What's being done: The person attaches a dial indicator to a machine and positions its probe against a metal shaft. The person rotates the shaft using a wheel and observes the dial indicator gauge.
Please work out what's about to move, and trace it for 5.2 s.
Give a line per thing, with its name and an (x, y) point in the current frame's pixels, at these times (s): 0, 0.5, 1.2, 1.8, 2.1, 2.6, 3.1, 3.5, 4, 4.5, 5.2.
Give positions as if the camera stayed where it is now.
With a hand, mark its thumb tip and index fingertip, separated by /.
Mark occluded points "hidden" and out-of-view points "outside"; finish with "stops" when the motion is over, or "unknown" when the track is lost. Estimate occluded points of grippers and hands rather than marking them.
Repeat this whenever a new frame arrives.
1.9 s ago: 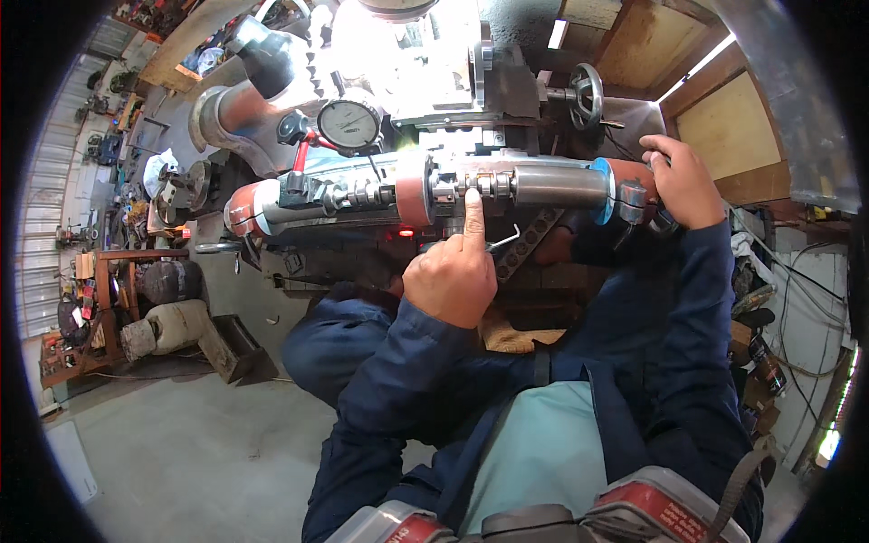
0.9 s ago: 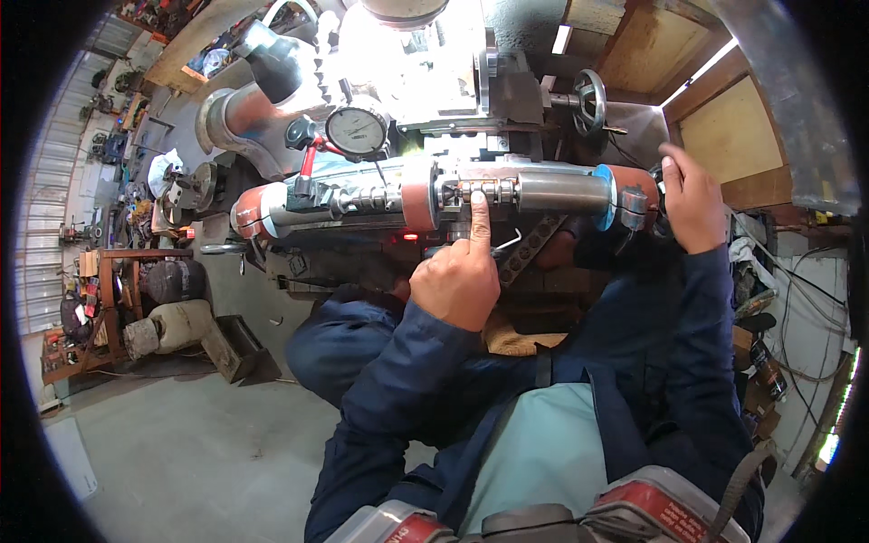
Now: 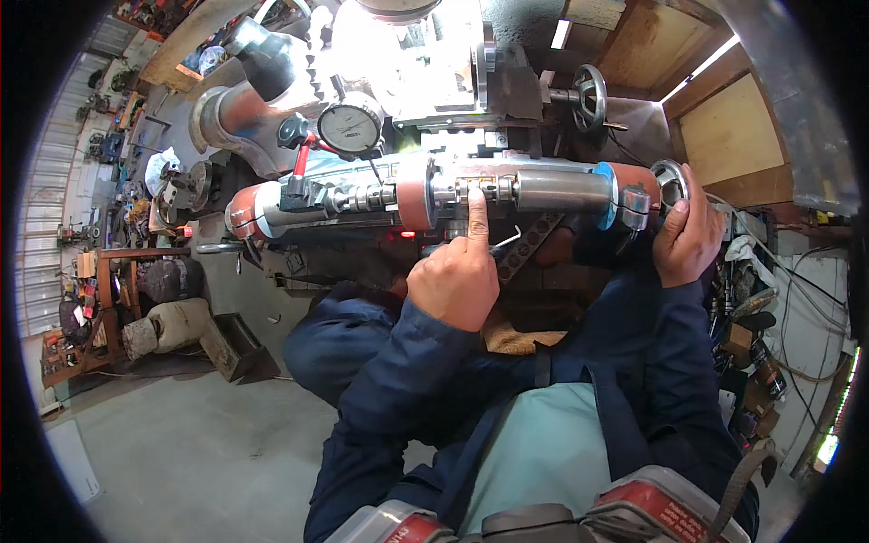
L-shaped hex key: (506, 242) (501, 236) (352, 213) (378, 188) (404, 172) (410, 148) (425, 147) (447, 156) (264, 209) (316, 164) (358, 163)
steel camshaft: (463, 190) (459, 195) (464, 190) (457, 194) (463, 193) (467, 194) (467, 194) (467, 194) (453, 200) (448, 201) (458, 197)
left hand: (476, 256)/(473, 193) (471, 250)/(471, 188) (378, 214)/(369, 193) (418, 186)/(392, 184) (436, 176)/(418, 175) (434, 167)/(431, 165) (445, 173)/(435, 165) (448, 169)/(446, 168) (320, 176)/(310, 179) (349, 170)/(329, 168) (375, 171)/(360, 168)
right hand: (684, 199)/(688, 167) (677, 212)/(695, 183) (653, 227)/(676, 207) (678, 174)/(682, 155) (676, 166)/(677, 154) (676, 167)/(678, 154) unknown

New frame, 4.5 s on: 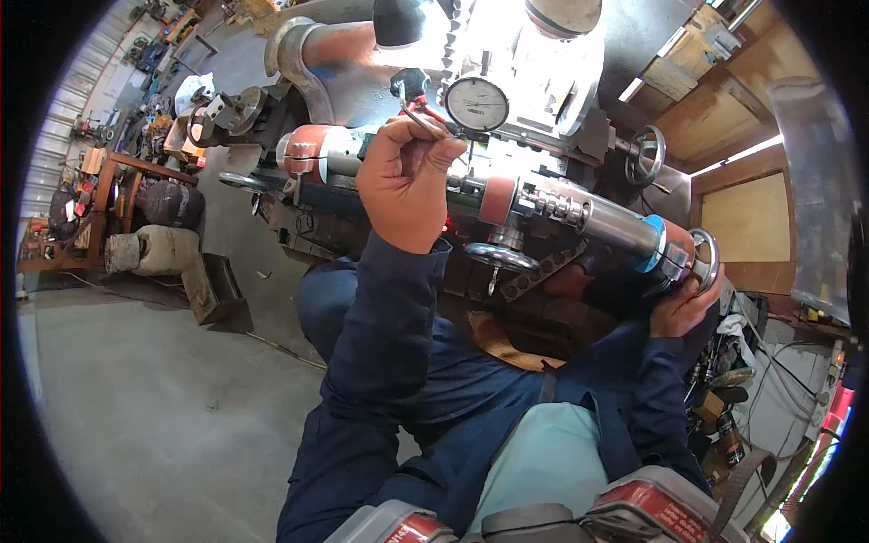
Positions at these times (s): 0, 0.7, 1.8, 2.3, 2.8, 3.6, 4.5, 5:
L-shaped hex key: (424, 124) (461, 139) (368, 124) (430, 127) (440, 136) (456, 151) (468, 152) (362, 119)
left hand: (453, 143)/(437, 132) (473, 154)/(461, 145) (421, 137)/(407, 131) (453, 145)/(437, 137) unknown
right hand: (698, 280)/(720, 262) (691, 279)/(717, 270) (706, 217)/(723, 209) (678, 290)/(692, 278) (668, 290)/(693, 287) (669, 287)/(693, 289) (680, 287)/(696, 273) (697, 252)/(703, 235)

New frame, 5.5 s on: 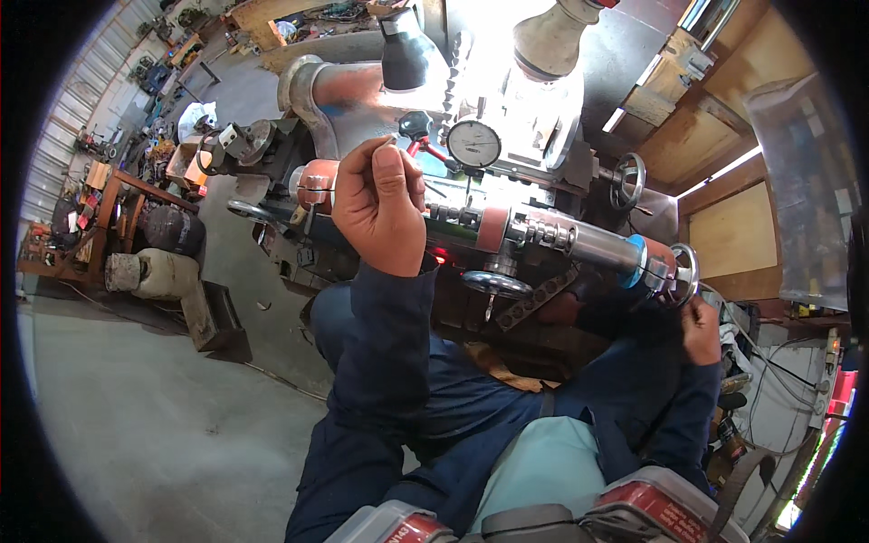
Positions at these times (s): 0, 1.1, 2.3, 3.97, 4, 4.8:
L-shaped hex key: (426, 186) (469, 177) (481, 178) (412, 183) (413, 182) (424, 187)
left hand: (384, 153)/(393, 144) (454, 159)/(449, 165) (465, 167)/(470, 168) (366, 155)/(369, 146) (367, 155)/(370, 146) (380, 150)/(395, 143)
right hand: (685, 307)/(677, 295) (668, 299)/(677, 291) (691, 303)/(686, 290) (706, 262)/(697, 262) (703, 258)/(694, 259) (694, 300)/(684, 303)

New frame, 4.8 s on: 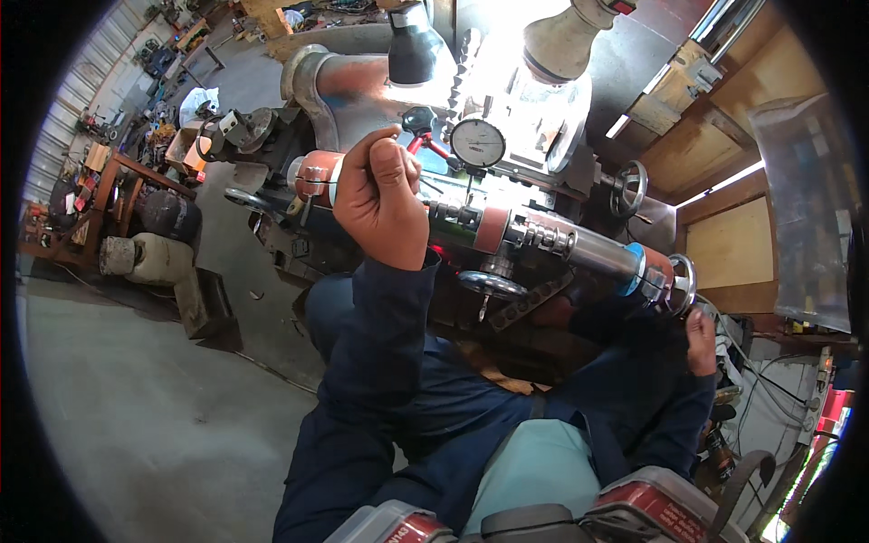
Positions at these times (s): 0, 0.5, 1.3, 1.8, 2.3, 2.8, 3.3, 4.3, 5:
L-shaped hex key: (426, 183) (456, 192) (483, 147) (480, 150) (360, 130) (397, 126) (401, 131) (433, 179) (444, 181)
steel camshaft: (534, 235) (528, 234) (517, 233) (516, 231) (525, 234) stops
left hand: (384, 143)/(399, 137) (419, 142)/(426, 158) (483, 156)/(479, 153) (479, 165)/(484, 163) (359, 144)/(370, 140) (389, 136)/(399, 125) (387, 136)/(399, 132) (383, 139)/(394, 135) (401, 138)/(415, 135)
right hand: (689, 311)/(679, 313) (677, 308)/(669, 301) (669, 310)/(668, 303) (682, 310)/(673, 296) (679, 317)/(676, 310) (699, 267)/(691, 267) (673, 275)/(667, 273) (706, 284)/(696, 284) (700, 264)/(691, 267)

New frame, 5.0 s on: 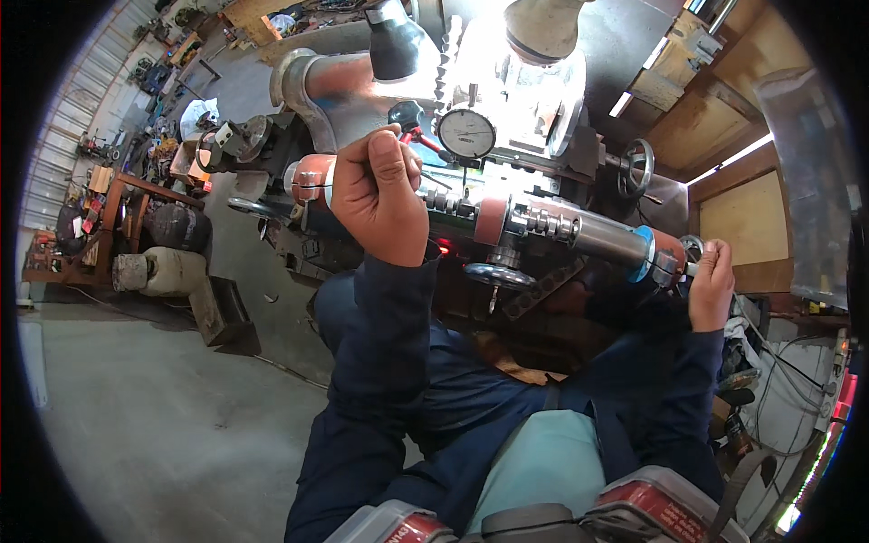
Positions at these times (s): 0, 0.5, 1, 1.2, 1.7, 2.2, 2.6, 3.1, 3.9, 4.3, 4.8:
L-shaped hex key: (430, 178) (451, 187) (478, 176) (474, 195) (469, 148) (344, 150) (407, 178) (410, 177) (413, 181) (359, 152) (360, 153)
left hand: (381, 138)/(397, 133) (412, 137)/(426, 143) (464, 149)/(461, 150) (466, 152)/(468, 151) (449, 151)/(460, 151) (324, 162)/(338, 150) (331, 161)/(350, 150) (334, 160)/(355, 151) (340, 163)/(359, 153) stops
right hand: (713, 244)/(704, 248) (711, 264)/(709, 245) (710, 264)/(709, 244) (710, 264)/(708, 244) (713, 254)/(713, 241) (688, 271)/(683, 266) (706, 291)/(702, 285) (689, 254)/(683, 253) (718, 259)/(707, 259) (689, 247)/(682, 247) (696, 297)/(689, 293)

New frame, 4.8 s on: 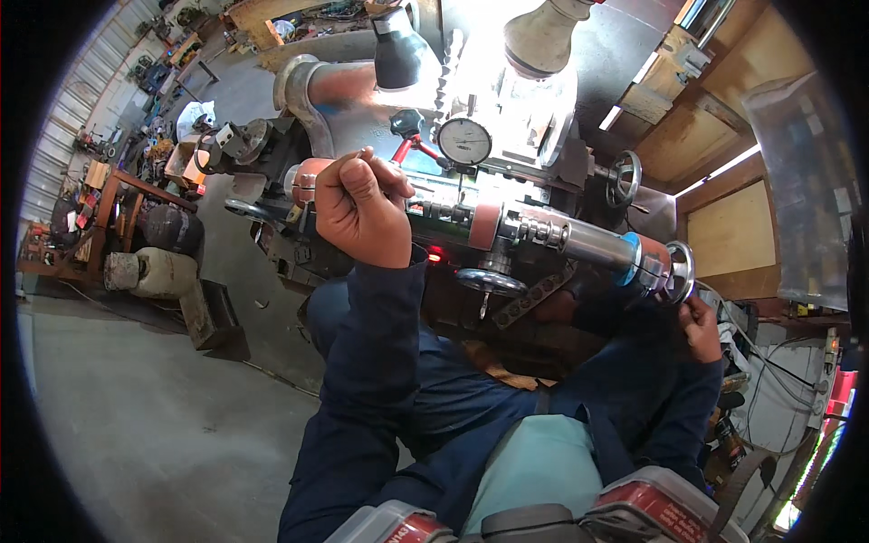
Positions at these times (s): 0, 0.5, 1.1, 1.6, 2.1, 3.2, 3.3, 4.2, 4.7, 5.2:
L-shaped hex key: (367, 155) (379, 159) (385, 165) (394, 175) (562, 229) (534, 171) (534, 171) (537, 157) (564, 160) (544, 179)
left hand: (350, 162)/(368, 155) (358, 167)/(384, 165) (363, 174)/(395, 174) (378, 187)/(400, 179) (460, 250)/(475, 235) (435, 203)/(445, 205) (437, 203)/(446, 205) (460, 217)/(454, 199) (455, 202)/(446, 211) (434, 205)/(442, 217)
right hand: (683, 302)/(676, 298) (691, 249)/(682, 249) (674, 292)/(667, 293) (708, 268)/(705, 262) (561, 264)/(564, 215) (567, 131)/(546, 117) (572, 116)/(543, 118) (544, 105)/(543, 129) (610, 120)/(593, 112) (573, 135)/(560, 129)

